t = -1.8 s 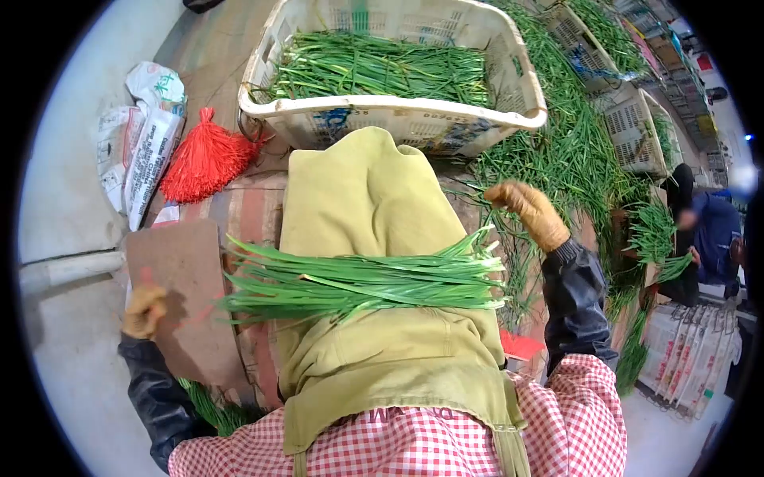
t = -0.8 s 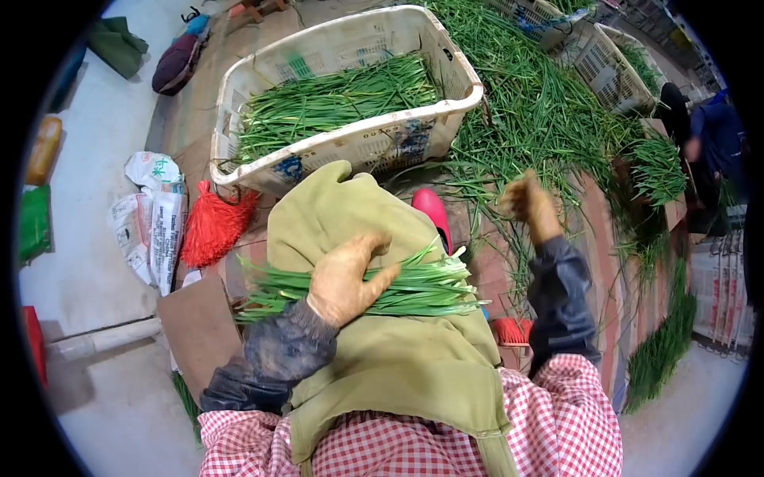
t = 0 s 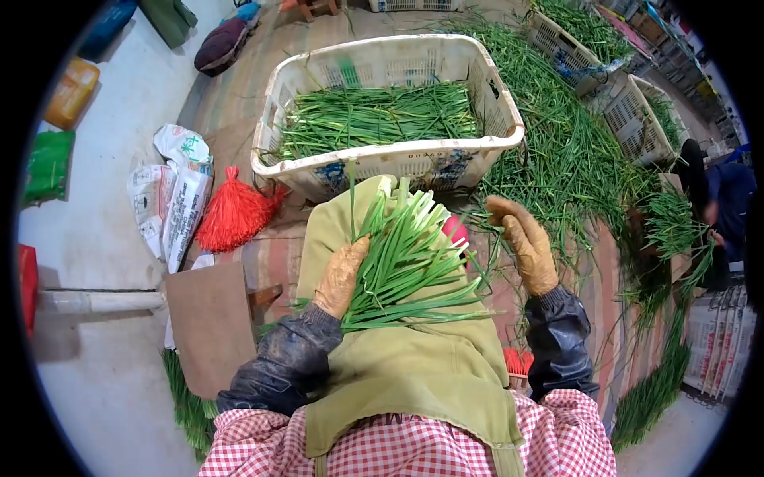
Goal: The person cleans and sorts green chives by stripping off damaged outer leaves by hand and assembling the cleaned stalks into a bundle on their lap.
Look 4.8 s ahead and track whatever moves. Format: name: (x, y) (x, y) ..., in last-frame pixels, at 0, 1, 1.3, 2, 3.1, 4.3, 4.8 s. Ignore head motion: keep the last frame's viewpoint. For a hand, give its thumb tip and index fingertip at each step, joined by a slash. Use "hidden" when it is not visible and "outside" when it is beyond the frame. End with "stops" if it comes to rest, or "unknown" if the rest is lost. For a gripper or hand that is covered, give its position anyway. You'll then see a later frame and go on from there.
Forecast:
bunch of green chives: (392, 265) (387, 283) (396, 276) (398, 275) (396, 276) (409, 274) (407, 276)
left hand: (364, 249)/(369, 239) (412, 274)/(412, 263) (393, 245)/(385, 237) (385, 233)/(382, 227) (403, 223)/(411, 230) (419, 226)/(421, 200) (418, 257)/(402, 223)
right hand: (507, 219)/(497, 206) (466, 214)/(467, 212) (429, 224)/(427, 219) (432, 225)/(426, 220) (423, 219)/(424, 228) (459, 184)/(444, 184) (486, 222)/(477, 230)

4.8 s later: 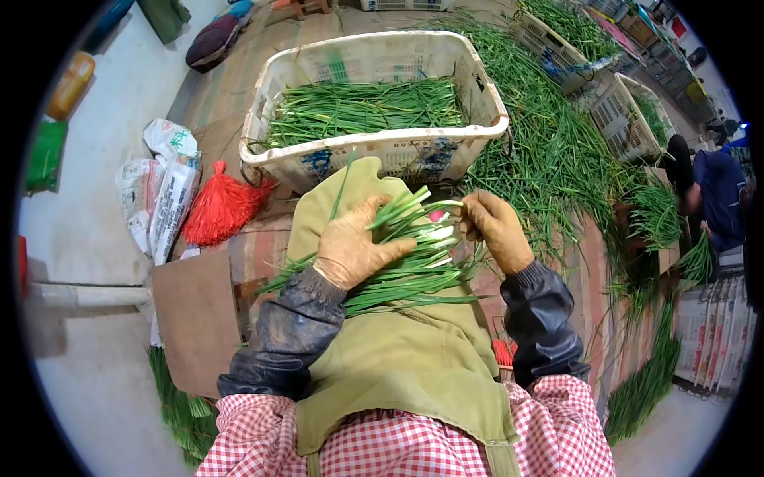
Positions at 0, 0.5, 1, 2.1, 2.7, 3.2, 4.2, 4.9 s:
bunch of green chives: (392, 262) (385, 255) (374, 260) (378, 251) (374, 259) (394, 255) (395, 251) (404, 257)
left hand: (403, 236)/(387, 203) (388, 211)/(386, 203) (342, 177)/(346, 172) (388, 218)/(379, 211) (369, 201)/(372, 195) (429, 201)/(426, 166) (441, 220)/(436, 211) (455, 247)/(450, 233)
right hand: (470, 201)/(461, 210) (496, 192)/(479, 202) (438, 164)/(432, 171) (468, 180)/(458, 183) (471, 217)/(465, 215) (500, 158)/(490, 189) (487, 230)/(478, 230) (490, 228)/(483, 232)

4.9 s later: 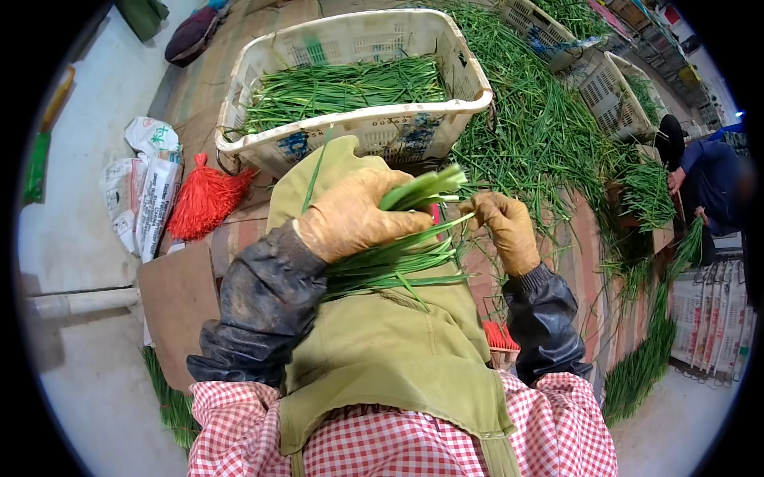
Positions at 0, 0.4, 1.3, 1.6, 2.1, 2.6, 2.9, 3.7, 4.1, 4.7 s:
bunch of green chives: (376, 236) (374, 236) (376, 242) (381, 233) (377, 244) (351, 236) (341, 227) (142, 204) (512, 88) (454, 174)
left hand: (431, 223)/(427, 209) (408, 201)/(403, 189) (440, 230)/(431, 210) (430, 216)/(433, 209) (416, 245)/(425, 228) (392, 208)/(401, 197) (382, 197)/(392, 172) (119, 114)/(155, 94) outside/(543, 9) (449, 137)/(457, 148)
right hand: (473, 203)/(465, 208) (470, 222)/(470, 227) (474, 212)/(454, 195) (489, 200)/(488, 178) (479, 253)/(477, 260) (452, 221)/(451, 228) (427, 140)/(419, 146) (526, 206)/(541, 179) (516, 106)/(473, 80) (442, 165)/(442, 173)

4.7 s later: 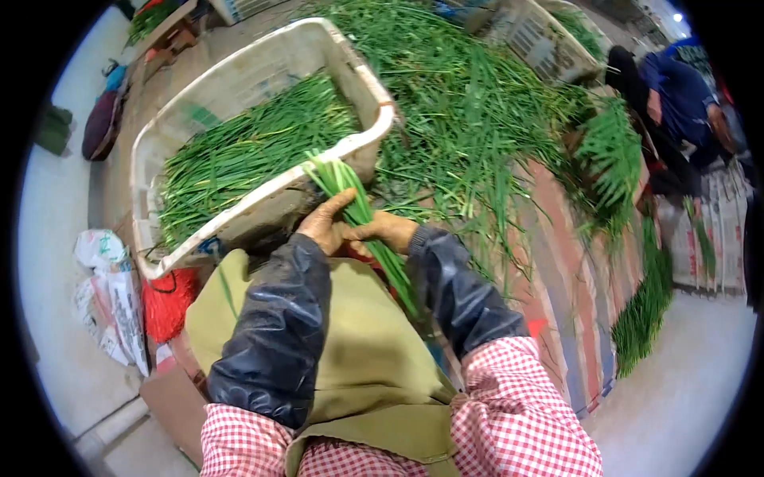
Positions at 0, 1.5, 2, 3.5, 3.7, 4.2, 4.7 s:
bunch of green chives: (370, 236) (426, 292) (402, 263) (391, 269) (449, 287) (401, 266) (375, 257)
left hand: (351, 193)/(368, 195) (433, 314)/(465, 282) (426, 271)/(434, 248) (408, 256)/(424, 231) (464, 307)/(477, 292) (424, 247)/(422, 203) (320, 190)/(328, 174)
right hand: (351, 236)/(355, 243) (455, 158)/(440, 182) (413, 249)/(422, 247) (596, 190)/(557, 176) (519, 215)/(451, 182) (431, 120)/(406, 81) (439, 174)/(390, 208)

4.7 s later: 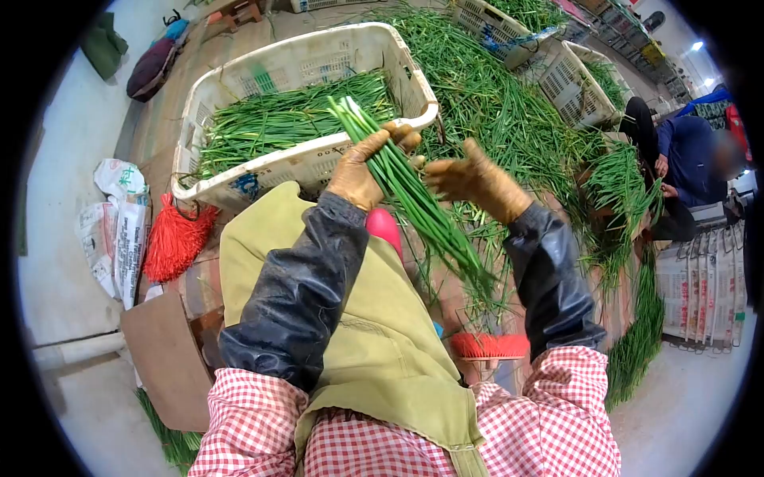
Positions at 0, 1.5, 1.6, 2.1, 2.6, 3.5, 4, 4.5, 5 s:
bunch of green chives: (412, 197) (404, 236) (406, 236) (405, 231) (406, 235) (392, 228) (413, 228) (400, 225) (399, 220)
left hand: (384, 133)/(392, 125) (392, 164)/(417, 155) (390, 163)/(415, 154) (393, 163)/(417, 151) (392, 163)/(425, 159) (387, 168)/(402, 164) (388, 160)/(404, 153) (386, 162)/(405, 153) (377, 156)/(397, 140)
right hand: (475, 135)/(429, 166) (444, 179)/(436, 183) (446, 179)/(436, 184) (443, 187)/(449, 194) (449, 205)/(445, 227) (571, 168)/(560, 174) (490, 186)/(474, 183) (461, 229)/(467, 231) (511, 264)/(510, 265)

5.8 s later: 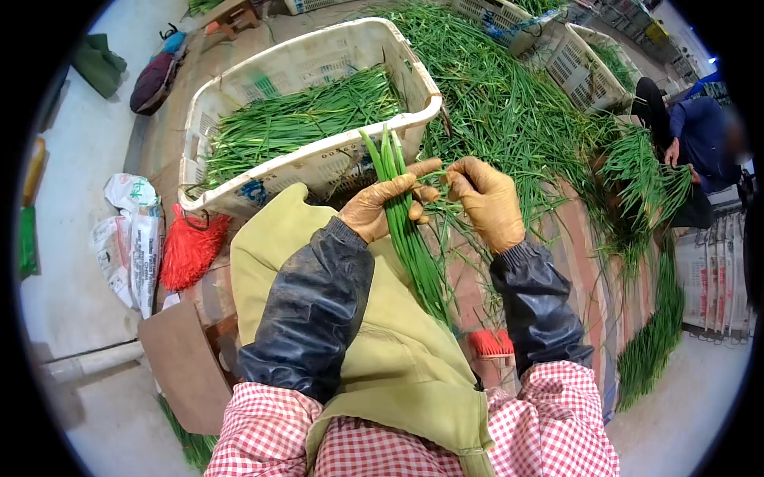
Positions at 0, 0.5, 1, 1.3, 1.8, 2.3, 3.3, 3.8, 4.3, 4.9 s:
bunch of green chives: (406, 229) (394, 200) (411, 169) (380, 187) (119, 314) (188, 357) (229, 318) (276, 295) (263, 289) (242, 327)
red hand brush: (491, 345) (491, 345) (514, 340) (519, 334) (501, 283) hidden hidden hidden (203, 253) (230, 276)
left hand: (407, 176)/(435, 169) (358, 149)/(378, 131) (321, 125)/(338, 99) (294, 130)/(304, 102) (83, 266)/(90, 253) (187, 356)/(179, 351) (227, 291)/(224, 288) (282, 268)/(280, 273) (264, 288)/(266, 291) (246, 320)/(248, 322)
right hand: (452, 175)/(451, 174) (558, 291)/(564, 287) (506, 345)/(500, 345) (507, 336)/(501, 339) (528, 300)/(550, 288) (310, 221)/(314, 213) (327, 217)/(337, 218) (393, 221)/(404, 218) (327, 220)/(335, 209) (260, 247)/(258, 237)

